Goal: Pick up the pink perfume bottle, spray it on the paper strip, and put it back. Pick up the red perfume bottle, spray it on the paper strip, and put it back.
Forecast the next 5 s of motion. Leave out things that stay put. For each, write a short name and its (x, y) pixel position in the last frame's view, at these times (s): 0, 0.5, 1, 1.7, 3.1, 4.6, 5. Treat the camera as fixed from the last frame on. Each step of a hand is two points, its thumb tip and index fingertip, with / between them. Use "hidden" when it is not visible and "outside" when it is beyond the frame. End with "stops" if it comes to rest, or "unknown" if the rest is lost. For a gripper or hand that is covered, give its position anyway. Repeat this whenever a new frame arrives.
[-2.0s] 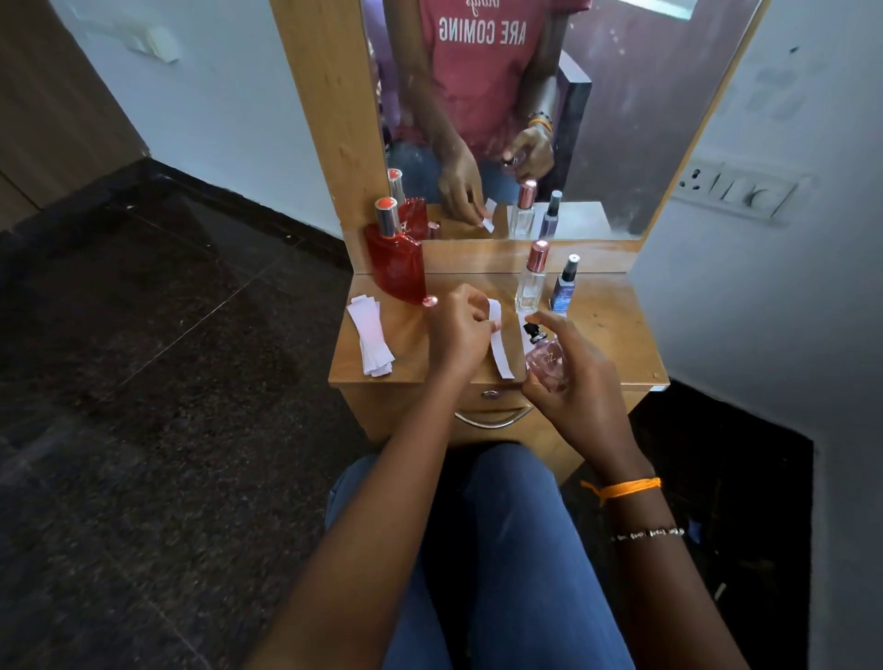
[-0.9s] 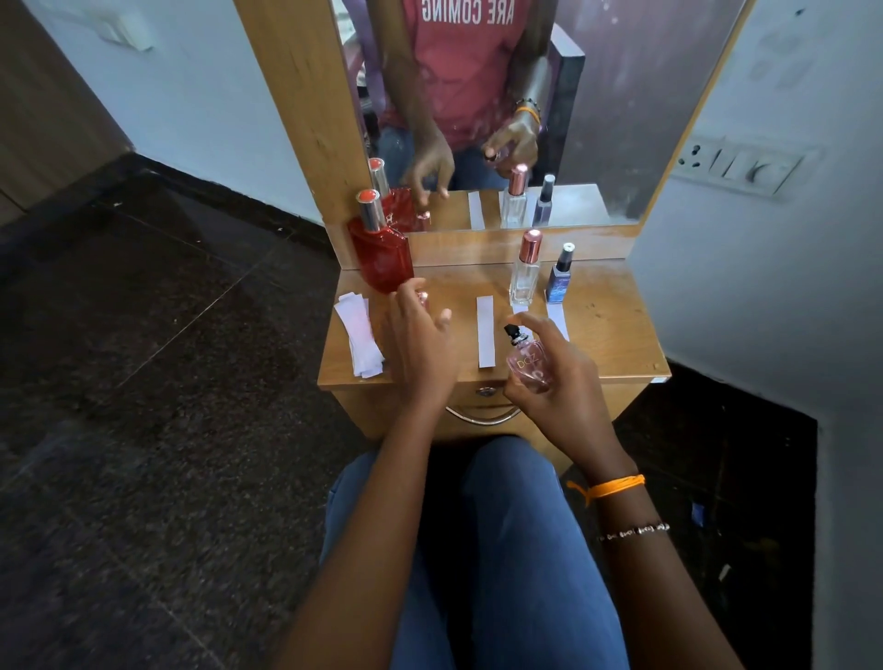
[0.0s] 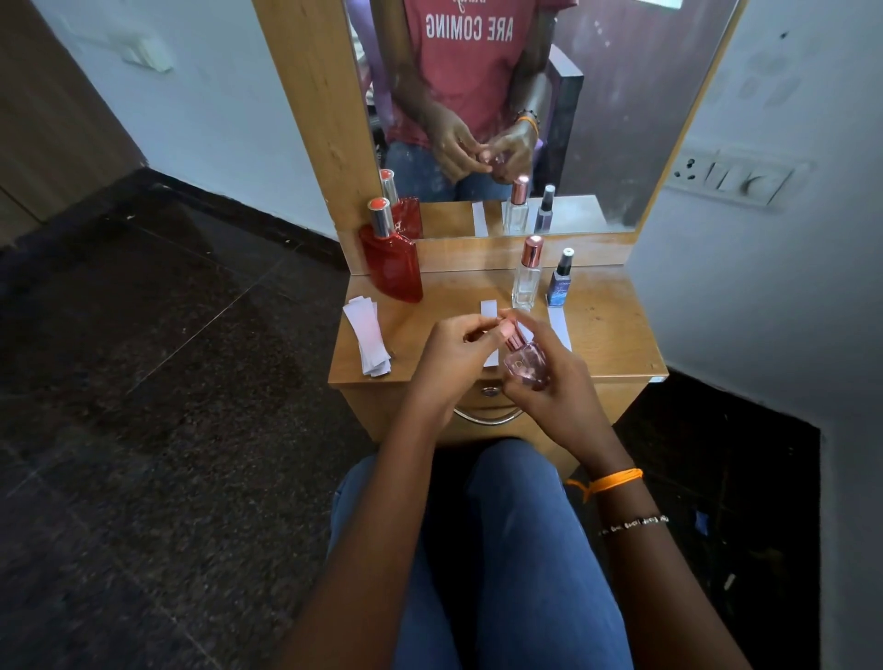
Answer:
pink perfume bottle: (526, 363) (520, 378) (485, 301) (485, 283) stops
rose-gold perfume cap: (510, 334) (521, 319) (491, 268) (491, 254) stops
white paper strip: hidden hidden hidden hidden (354, 335) (418, 329) (422, 337)
left hand: (507, 320)/(518, 322) (518, 378)/(520, 352) (477, 308)/(482, 289) (441, 309)/(449, 265) (367, 363)/(361, 329) (367, 324)/(377, 295) (361, 313)/(360, 281)
right hand: (503, 384)/(504, 308) (526, 321)/(517, 304) (541, 321)/(543, 295) (497, 345)/(484, 333) (373, 349)/(381, 345) (420, 301)/(444, 283) (403, 254)/(409, 229)

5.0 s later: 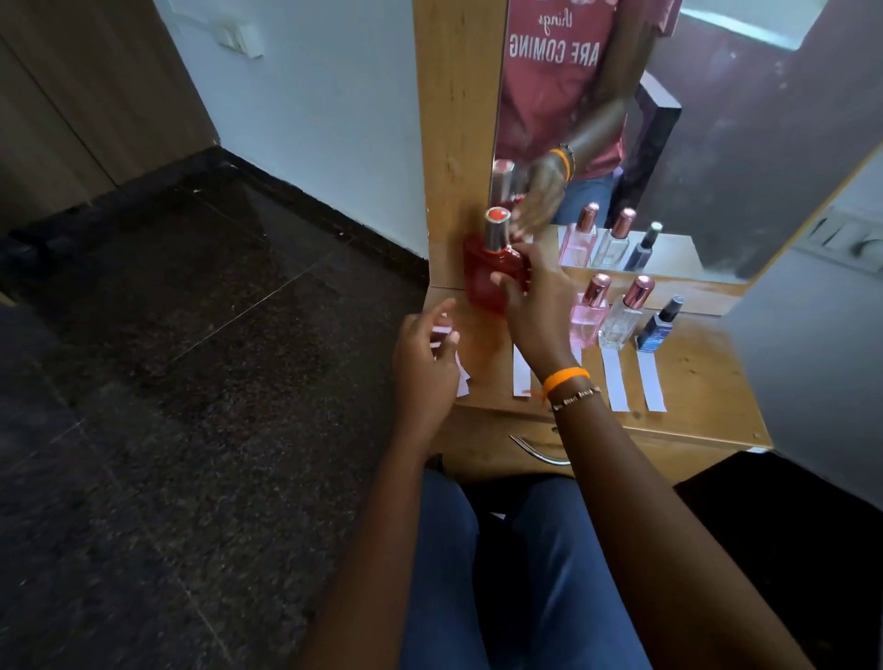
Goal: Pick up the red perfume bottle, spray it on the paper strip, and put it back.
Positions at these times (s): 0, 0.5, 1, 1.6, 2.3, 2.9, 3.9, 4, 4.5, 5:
white paper strip: (521, 369) (521, 369) (521, 369) (521, 369) (530, 356) (549, 372) (568, 414) (568, 416) (559, 380) (552, 349)
red perfume bottle: (491, 275) (531, 372) (477, 386) (475, 367) (591, 444) (594, 451) (590, 393) (589, 394) (617, 430) (605, 442)
silver cap with red top: (497, 228) (589, 326) (518, 297) (502, 304) (488, 312) stops
left hand: (449, 332)/(452, 298) (551, 391)/(529, 364) (477, 391)/(485, 365) (455, 360)/(468, 338) (524, 346)/(522, 316) (550, 369)/(537, 350) (568, 396)/(552, 356) (569, 397)/(555, 360) (562, 359)/(538, 334) (548, 355)/(528, 328)
right hand: (499, 276)/(508, 251) (577, 277)/(604, 267) (514, 308)/(531, 271) (514, 315)/(510, 283) (595, 403)/(604, 335) (588, 416)/(604, 354) (573, 398)/(567, 339) (570, 397)/(566, 337) (582, 413)/(608, 347) (571, 427)/(599, 362)

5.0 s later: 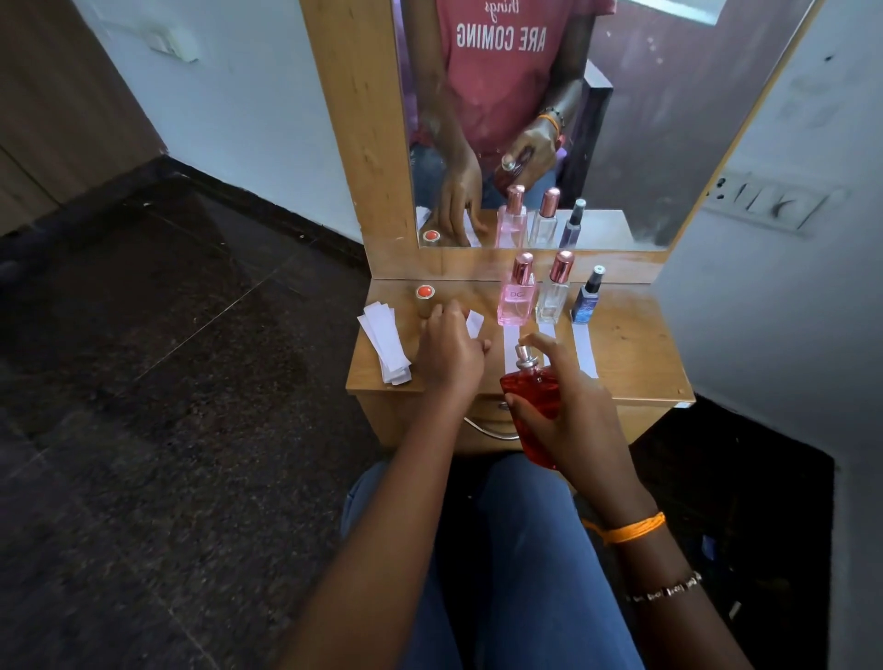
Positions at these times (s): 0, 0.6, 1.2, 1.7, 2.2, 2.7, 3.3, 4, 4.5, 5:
white paper strip: (475, 327) (475, 337) (474, 340) (460, 349) stops
red perfume bottle: (535, 412) (533, 415) (532, 417) (523, 419) (519, 434) (521, 418) (502, 384) (485, 364) (471, 383) (477, 317)
silver cap with red top: (425, 298) (425, 298) (425, 298) (429, 294) (501, 364) (524, 335) (520, 305) (493, 284) (500, 314) (503, 250)
left hand: (486, 335)/(466, 311) (476, 354)/(474, 316) (472, 355)/(471, 320) (428, 293)/(421, 279) (506, 347)/(509, 345) (508, 399)/(504, 350) (489, 391)/(480, 338) (484, 367)/(463, 322) (464, 384)/(455, 336) (433, 334)/(435, 309)
right hand: (504, 400)/(522, 336) (500, 403)/(519, 335) (499, 404)/(517, 338) (489, 409)/(509, 337) (485, 414)/(510, 324) (492, 380)/(530, 307) (509, 311)/(505, 278) (478, 294)/(479, 253) (483, 331)/(476, 289) (475, 293)/(502, 232)

